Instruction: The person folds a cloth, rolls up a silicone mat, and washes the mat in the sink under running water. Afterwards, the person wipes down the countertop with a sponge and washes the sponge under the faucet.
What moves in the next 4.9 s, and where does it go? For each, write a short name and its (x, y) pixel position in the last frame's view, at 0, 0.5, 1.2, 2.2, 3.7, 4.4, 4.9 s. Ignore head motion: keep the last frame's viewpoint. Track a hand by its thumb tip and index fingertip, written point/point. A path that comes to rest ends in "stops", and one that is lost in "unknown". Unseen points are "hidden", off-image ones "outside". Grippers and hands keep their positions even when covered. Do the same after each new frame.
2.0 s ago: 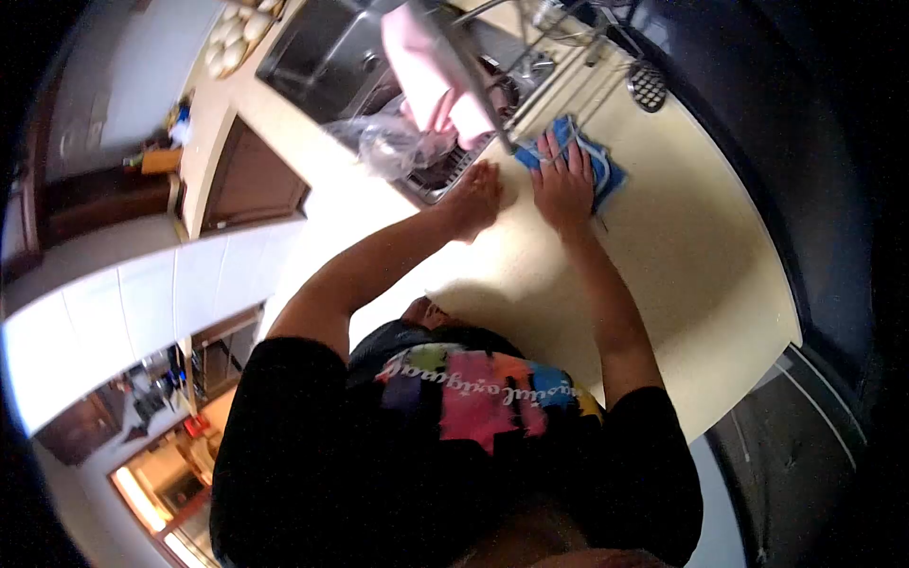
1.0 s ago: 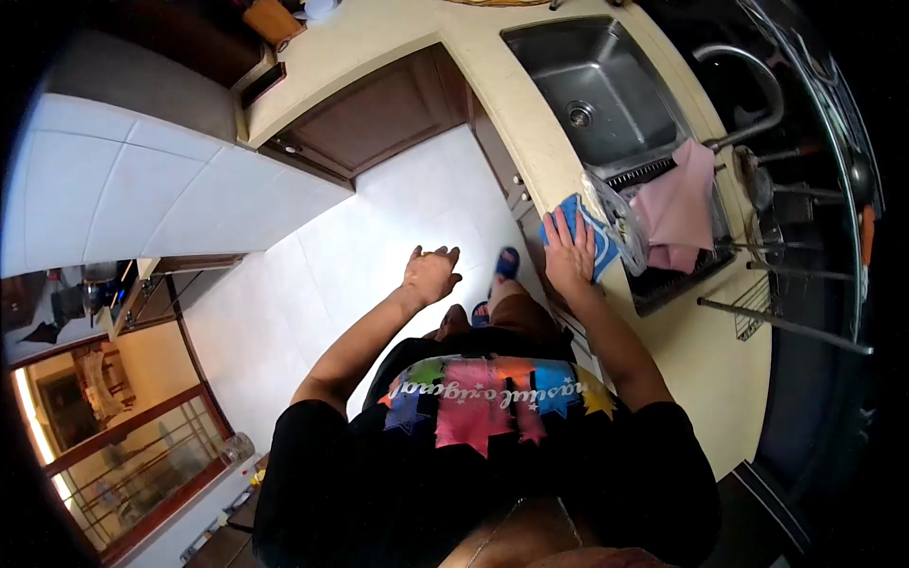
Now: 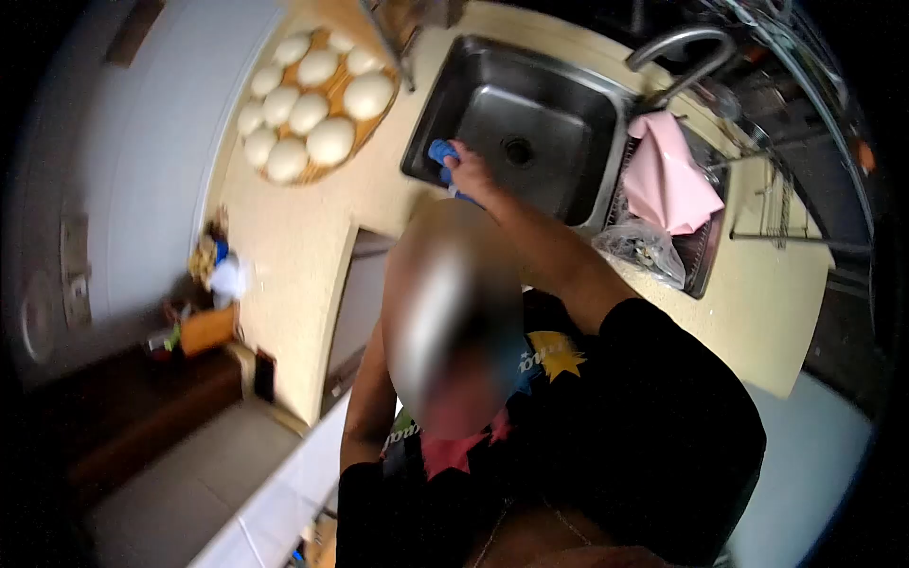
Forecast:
blue cleaning cloth: (446, 160) (530, 152) (582, 125) (582, 134) (557, 145) (562, 151) (612, 130)
pink silicone mat: (668, 177) (668, 177) (668, 177) (668, 177) (689, 163) (730, 280) (723, 282)
metal faucet handle: hidden (674, 106) (692, 115) hidden hidden (671, 116) (671, 116)
left hand: (439, 246)/(416, 225) (514, 138)/(510, 125) (577, 105)/(574, 107) (575, 104)/(564, 105) (556, 119)/(563, 128) (559, 123)/(566, 130) (601, 104)/(614, 113)
right hand: (444, 167)/(444, 152) (660, 99)/(665, 105) (684, 115)/(687, 116) (595, 109)/(593, 107) (719, 186)/(730, 169) (756, 308)/(761, 310) (665, 171)/(696, 151)

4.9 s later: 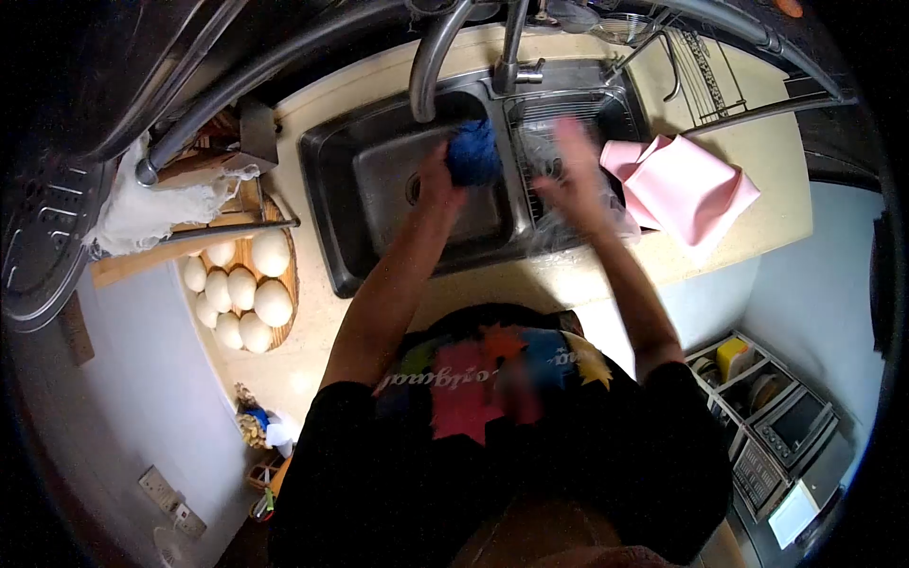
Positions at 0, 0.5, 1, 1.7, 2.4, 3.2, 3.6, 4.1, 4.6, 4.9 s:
blue cleaning cloth: (473, 153) (538, 111) (588, 81) (534, 101) (486, 201) (488, 240) (396, 236) (437, 169) (445, 152) (458, 149)
left hand: (445, 137)/(465, 132) (433, 142)/(436, 152) (442, 175)/(439, 172) (433, 207)/(436, 209) (387, 245)/(389, 243) (347, 286)/(342, 282) (366, 227)/(383, 221) (428, 155)/(428, 155) (431, 135)/(433, 138) (441, 152)/(436, 141)
right hand: (544, 170)/(564, 125) (437, 157)/(440, 152) (592, 80)/(600, 75) (536, 99)/(535, 91) (493, 193)/(491, 182) (487, 252)/(485, 228) (406, 206)/(414, 213) (536, 59)/(544, 60) (521, 68)/(530, 66) (474, 123)/(470, 126)

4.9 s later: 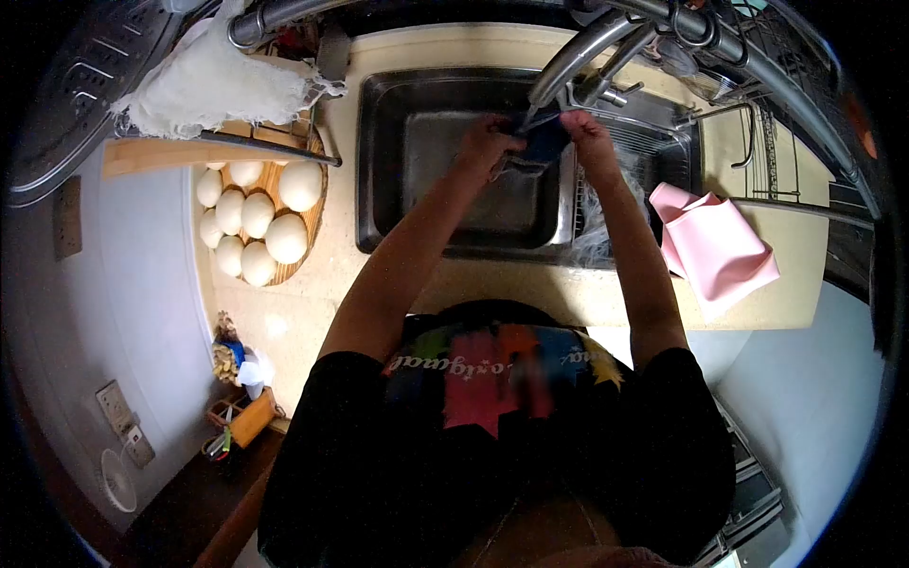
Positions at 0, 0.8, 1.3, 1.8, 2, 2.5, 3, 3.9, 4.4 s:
blue cleaning cloth: (535, 142) (537, 164) (498, 156) (525, 150) (505, 152) (513, 155) (520, 159) (518, 144) (527, 144)
left hand: (519, 139)/(515, 126) (518, 163)/(521, 144) (503, 147)/(501, 142) (499, 134)/(500, 138) (497, 131)/(519, 139) (500, 140)/(516, 140) (509, 135)/(525, 144) (531, 135)/(529, 135) (549, 152)/(535, 129)
right hand: (559, 122)/(554, 124) (582, 115)/(584, 117) (636, 72)/(640, 77) (538, 141)/(542, 131) (508, 150)/(519, 137) (507, 148)/(528, 140) (528, 135)/(536, 129) (546, 136)/(541, 131) (630, 97)/(639, 88)

